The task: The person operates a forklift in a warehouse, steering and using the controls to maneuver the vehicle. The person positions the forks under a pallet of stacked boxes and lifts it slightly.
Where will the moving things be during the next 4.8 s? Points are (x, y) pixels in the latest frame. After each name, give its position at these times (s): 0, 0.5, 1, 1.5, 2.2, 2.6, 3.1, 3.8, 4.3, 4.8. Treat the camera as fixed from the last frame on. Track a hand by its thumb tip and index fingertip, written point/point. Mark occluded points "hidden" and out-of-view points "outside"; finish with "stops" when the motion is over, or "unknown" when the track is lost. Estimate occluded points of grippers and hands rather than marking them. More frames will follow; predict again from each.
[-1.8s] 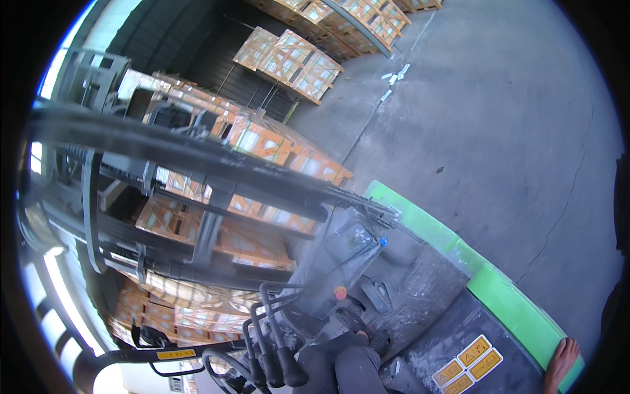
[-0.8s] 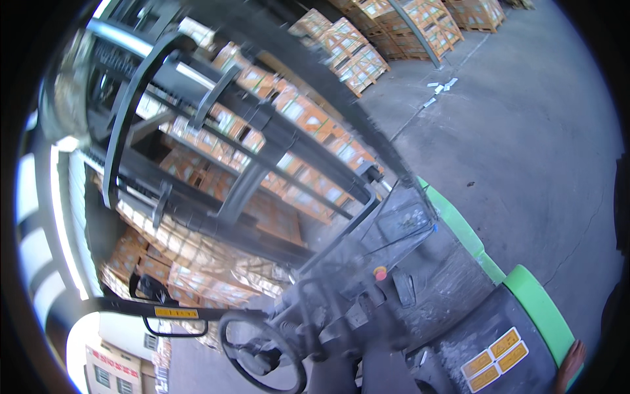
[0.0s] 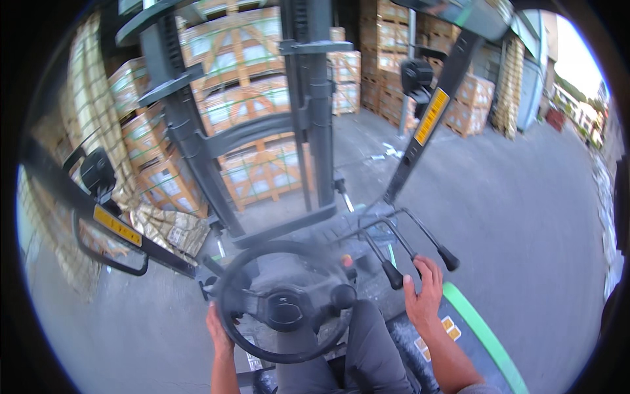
black-knobbed tilt lever: (420, 266) (420, 266) (420, 266) (420, 266) (420, 266) (420, 266) (420, 266) (420, 266) (411, 238) (417, 241)
long black-knobbed control lever: (448, 258) (448, 258) (448, 258) (448, 258) (453, 255) (452, 285) (452, 275) (447, 259) stops
left hand: (209, 303)/(225, 304) (224, 301)/(232, 310) stops
right hand: (405, 280)/(416, 262) (396, 282)/(396, 270) (396, 285)/(397, 273) (396, 284)/(396, 273) (454, 262)/(456, 255) (455, 291)/(458, 283) (455, 280)/(458, 272) (438, 265)/(426, 269) (426, 234)/(423, 233) (430, 238)/(426, 237)

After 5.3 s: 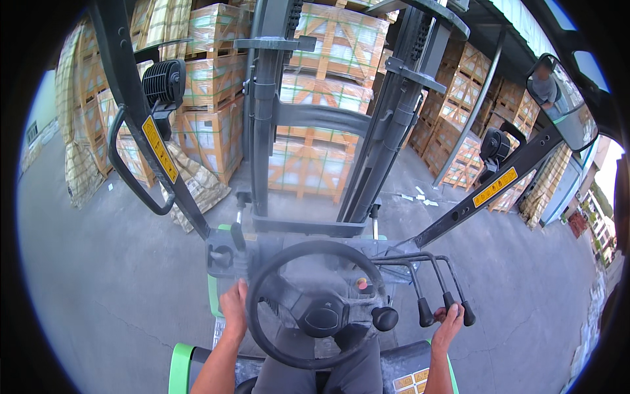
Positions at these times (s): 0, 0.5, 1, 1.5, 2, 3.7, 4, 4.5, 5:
black-knobbed lift lever: (425, 313) (425, 313) (425, 313) (425, 313) (425, 313) (433, 279) (432, 282) (431, 292) (427, 310)
black-knobbed tilt lever: (450, 303) (446, 312) (443, 318) (434, 334) (441, 328) (448, 315) stops
right hand: (455, 305)/(451, 301) (452, 307)/(448, 305) (448, 317)/(444, 312) (438, 335)/(436, 329) (445, 327)/(442, 322) (431, 281)/(433, 278) (430, 283)/(433, 279) (429, 293)/(432, 288) (426, 309)/(428, 305)

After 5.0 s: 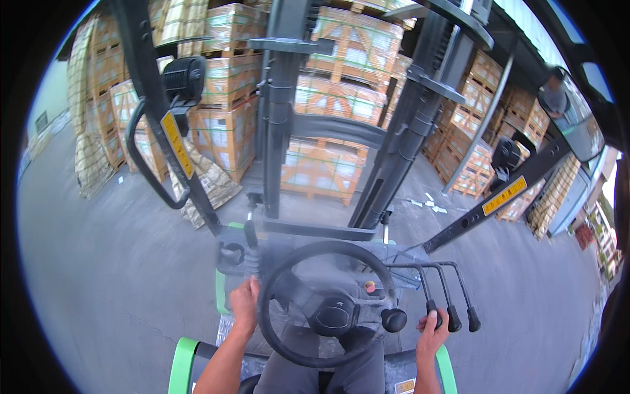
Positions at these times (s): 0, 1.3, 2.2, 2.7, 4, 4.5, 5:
long black-knobbed control lever: (474, 319) (474, 319) (474, 319) (479, 299) (482, 285) (482, 288) (472, 322)
right hand: (432, 313)/(434, 310) (436, 326)/(433, 324) (465, 341)/(462, 337) (491, 300)/(478, 300) (495, 282)/(481, 285) (494, 287)/(481, 289) (460, 321)/(460, 314)

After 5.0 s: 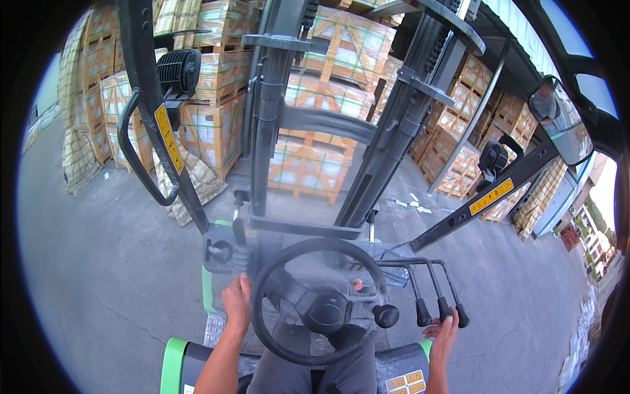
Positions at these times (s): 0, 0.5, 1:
black-knobbed tilt lever: (444, 310) (450, 291) (453, 281)
right hand: (450, 317)/(450, 311) (453, 291)/(450, 290) (455, 281)/(453, 281)

